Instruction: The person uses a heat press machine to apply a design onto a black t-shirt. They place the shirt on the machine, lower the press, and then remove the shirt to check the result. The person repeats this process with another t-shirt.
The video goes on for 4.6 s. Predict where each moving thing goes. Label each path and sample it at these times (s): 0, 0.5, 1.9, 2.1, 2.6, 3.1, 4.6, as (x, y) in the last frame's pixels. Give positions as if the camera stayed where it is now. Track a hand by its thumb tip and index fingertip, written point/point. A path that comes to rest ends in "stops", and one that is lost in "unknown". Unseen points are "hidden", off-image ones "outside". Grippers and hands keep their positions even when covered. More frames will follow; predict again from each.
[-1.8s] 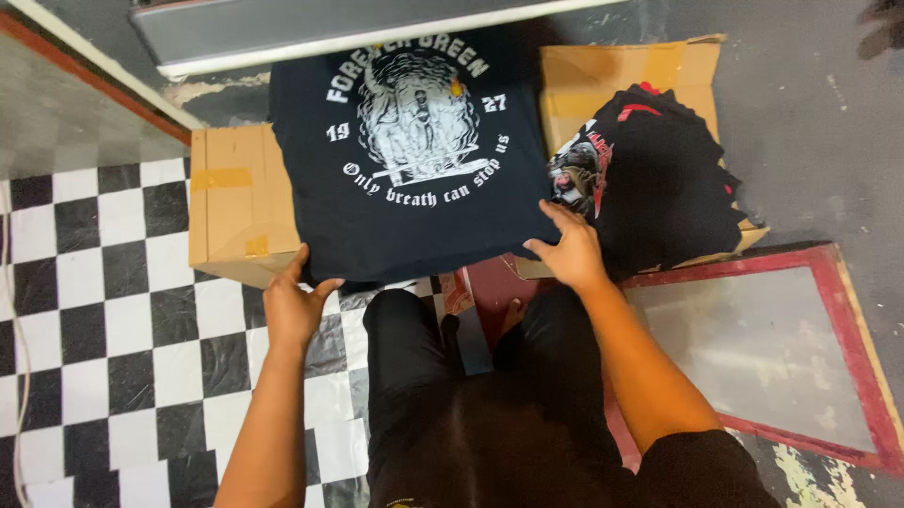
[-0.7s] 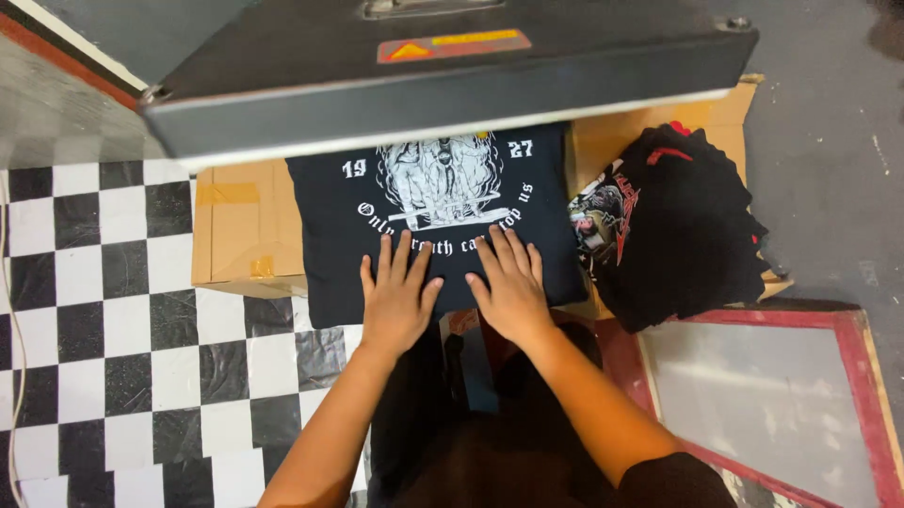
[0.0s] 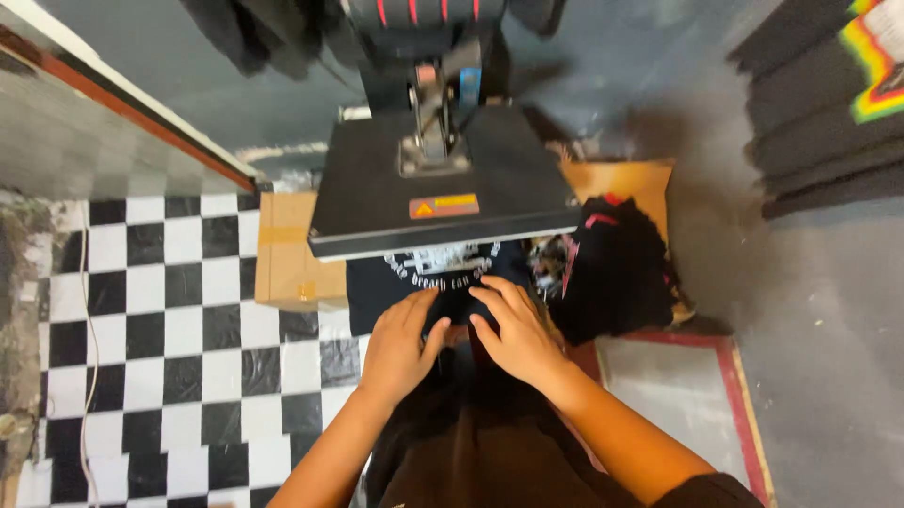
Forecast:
black heat press lid with lever handle: (441, 172) (441, 172) (424, 213) (436, 233) (441, 236) (445, 238) (450, 238)
left hand: (444, 321)/(432, 286) (434, 187)/(396, 97) (421, 271)/(424, 223) (435, 342)/(439, 324) (444, 334)/(442, 335) (444, 334)/(444, 332) (452, 336)/(449, 325)
right hand: (475, 320)/(474, 291) (455, 172)/(456, 106) (473, 270)/(451, 238) (479, 336)/(462, 319) (466, 331)/(460, 324) (472, 328)/(466, 323) (472, 339)/(467, 328)

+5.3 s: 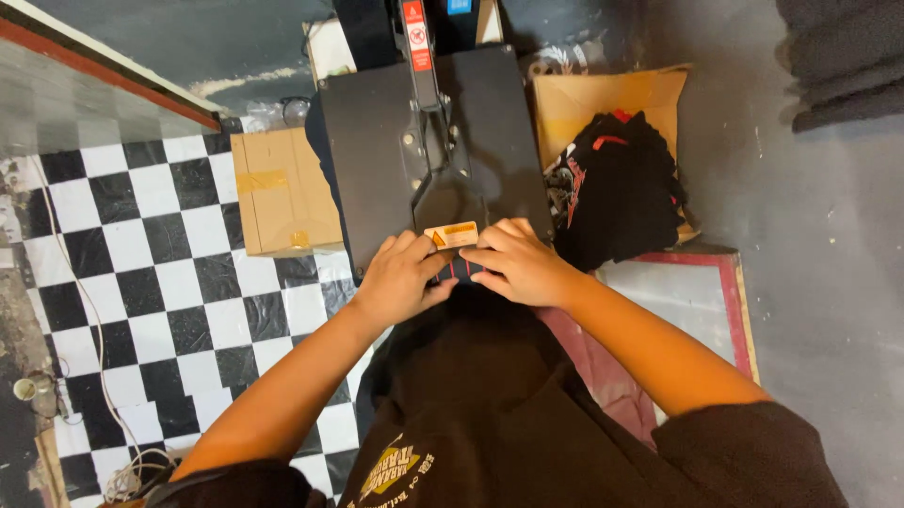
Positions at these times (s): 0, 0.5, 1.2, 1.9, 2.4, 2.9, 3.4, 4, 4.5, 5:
black t-shirt with white Forever Green print: hidden (397, 283) (397, 283) (397, 283) (397, 283) (374, 253) (387, 237) (393, 227) (404, 264) (403, 271)
black heat press lid with lever handle: (435, 158) (401, 170) (388, 149) (380, 103) (380, 103) hidden hidden hidden hidden hidden
left hand: (449, 286)/(446, 264) (346, 49)/(275, 9) (311, 3)/outside (371, 255)/(369, 244) (379, 251)/(359, 221) (335, 271)/(304, 257) (326, 269)/(303, 260) (324, 271)/(301, 261) (335, 336)/(310, 326) (399, 278)/(384, 249)
right hand: (477, 283)/(464, 256) (404, 30)/outside outside (423, 253)/(418, 243) (446, 239)/(457, 204) (490, 241)/(514, 220) (493, 236)/(516, 221) (495, 241)/(518, 228) (503, 309)/(521, 296) (426, 292)/(434, 258)

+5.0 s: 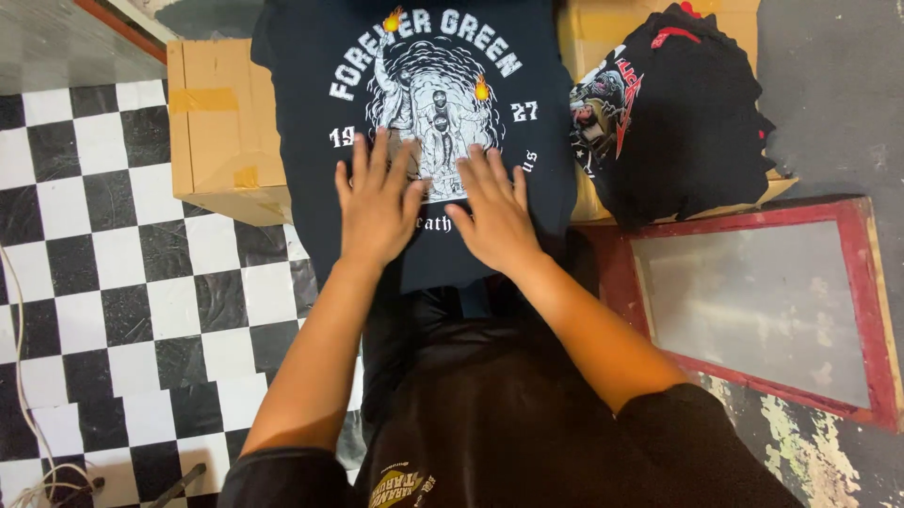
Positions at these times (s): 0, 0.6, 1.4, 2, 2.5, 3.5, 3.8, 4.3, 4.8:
left hand: (418, 184)/(399, 144) (432, 190)/(411, 145) (433, 188)/(411, 142) (436, 192)/(419, 152) (438, 192)/(425, 144) (432, 190)/(424, 142) (383, 218)/(365, 178) (321, 242)/(306, 239) (298, 245)/(294, 249)
right hand: (453, 207)/(465, 160) (445, 201)/(453, 156) (455, 190)/(461, 148) (456, 192)/(463, 165) (457, 192)/(453, 166) (453, 221)/(441, 190) (523, 216)/(522, 193) (558, 202)/(571, 184) (560, 207)/(571, 182)

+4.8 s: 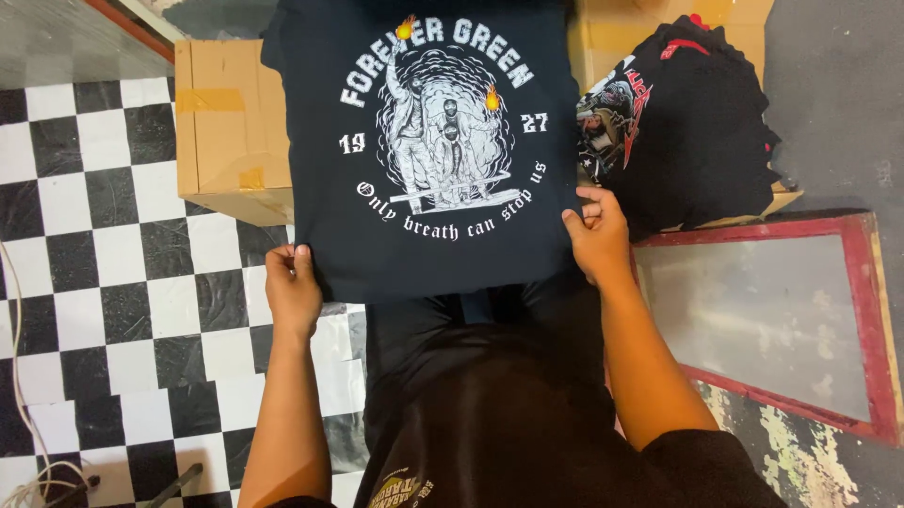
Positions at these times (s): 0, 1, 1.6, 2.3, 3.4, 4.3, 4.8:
left hand: (303, 248)/(300, 251) (425, 169)/(410, 129) (432, 174)/(412, 132) (428, 175)/(411, 133) (398, 202)/(376, 160) (370, 232)/(352, 194) (417, 194)/(400, 164)
right hand: (566, 213)/(578, 189) (497, 166)/(521, 123) (480, 168)/(498, 123) (470, 181)/(487, 137) (447, 220)/(448, 174) (524, 211)/(525, 191) (466, 134)/(498, 75)

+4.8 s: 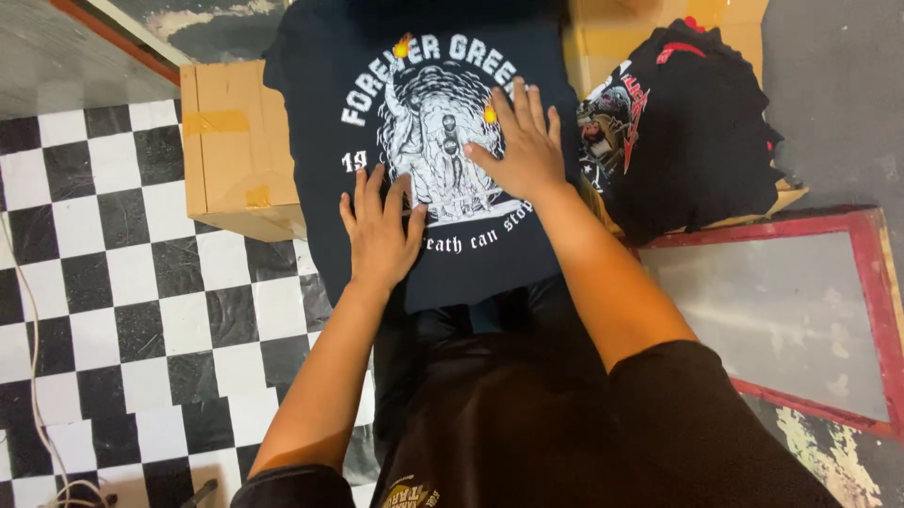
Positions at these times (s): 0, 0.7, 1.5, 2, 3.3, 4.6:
black t-shirt with white Forever Green print: (435, 158) (441, 159) (437, 158) (442, 160) (423, 73) (426, 79)
left hand: (419, 209)/(402, 179) (413, 177)/(383, 135) (356, 292)/(314, 258) (363, 320)/(326, 281) (348, 232)/(303, 192) (447, 195)/(429, 155)
right hand: (466, 148)/(496, 89) (489, 185)/(510, 136) (540, 267)/(571, 214) (558, 291)/(570, 246) (541, 206)/(554, 162) (459, 194)/(468, 152)

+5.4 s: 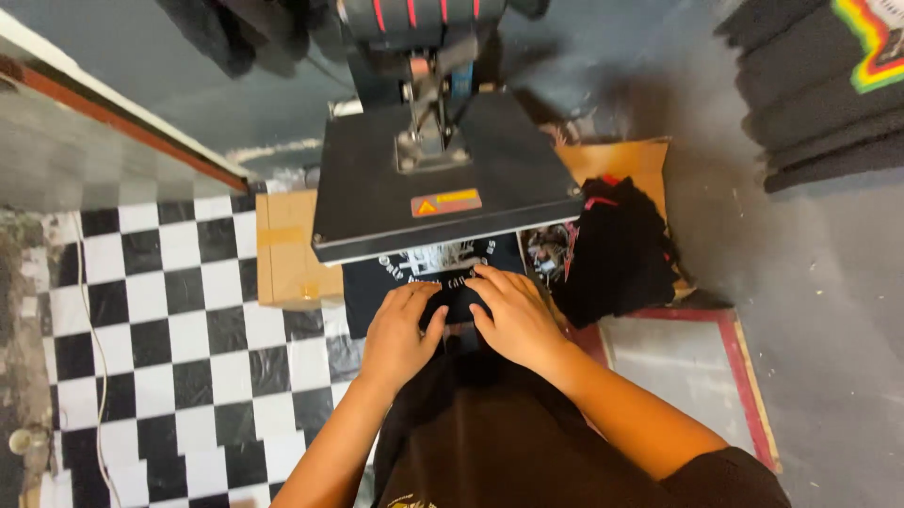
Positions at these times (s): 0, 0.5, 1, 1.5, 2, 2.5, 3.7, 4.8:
black heat press lid with lever handle: (438, 169) (438, 169) (437, 206) (443, 213) (426, 201) (441, 212) stops
left hand: (443, 309)/(435, 284) (433, 207)/(422, 147) (380, 76)/outside (376, 90)/(363, 23) (417, 296)/(417, 233) (447, 315)/(446, 313) stops
right hand: (474, 308)/(470, 282) (458, 203)/(444, 146) (410, 77)/outside (405, 96)/(379, 18) (466, 285)/(440, 238) (471, 313)/(472, 305) (475, 302)/(473, 299) (474, 303)/(473, 303)

